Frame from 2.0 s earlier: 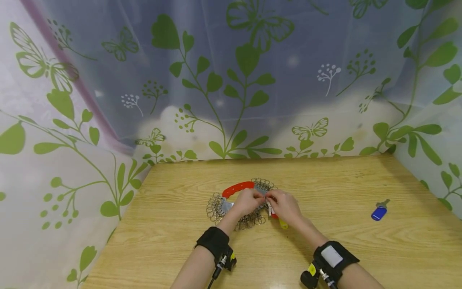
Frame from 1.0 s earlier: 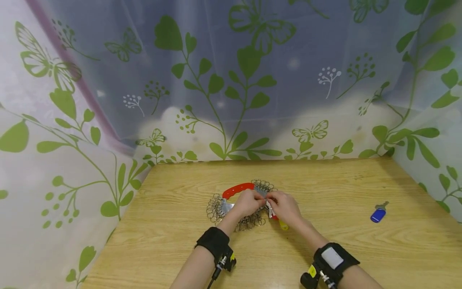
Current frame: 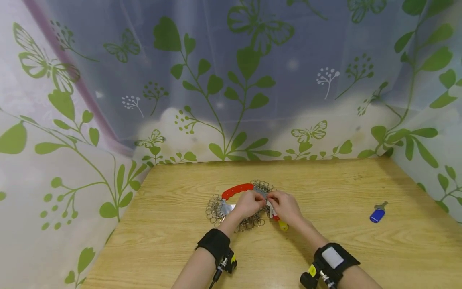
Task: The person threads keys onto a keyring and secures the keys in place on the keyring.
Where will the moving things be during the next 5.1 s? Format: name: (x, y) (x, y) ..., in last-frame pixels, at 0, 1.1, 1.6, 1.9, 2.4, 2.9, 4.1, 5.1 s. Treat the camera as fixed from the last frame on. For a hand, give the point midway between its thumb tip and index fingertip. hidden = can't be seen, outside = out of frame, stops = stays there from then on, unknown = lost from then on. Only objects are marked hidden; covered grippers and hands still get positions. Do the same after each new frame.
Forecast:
key with red tag: (273, 212) (273, 212) (277, 216) (280, 226) stops
key with blue tag: (378, 214) (378, 214) (378, 214) (378, 214) (378, 214) hidden (333, 197) (294, 220)
left hand: (263, 202) (266, 199) (261, 202) (262, 211) (261, 219) (259, 218) (261, 209) (260, 204)
right hand: (265, 196) (266, 196) (269, 200) (272, 212) (296, 201) unknown

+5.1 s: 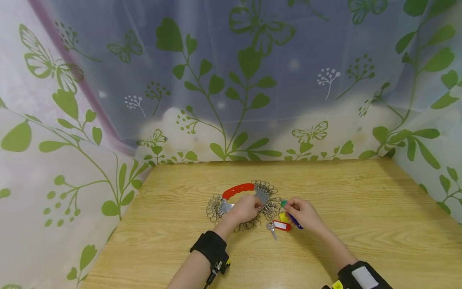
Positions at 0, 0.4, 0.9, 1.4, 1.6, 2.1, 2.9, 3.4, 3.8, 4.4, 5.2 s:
key with blue tag: (294, 220) (291, 220) (287, 219) (285, 220) (283, 219) (281, 222) (273, 221) stops
right hand: (282, 205) (278, 205) (276, 204) (272, 205) (271, 205) (269, 208) (264, 206) stops

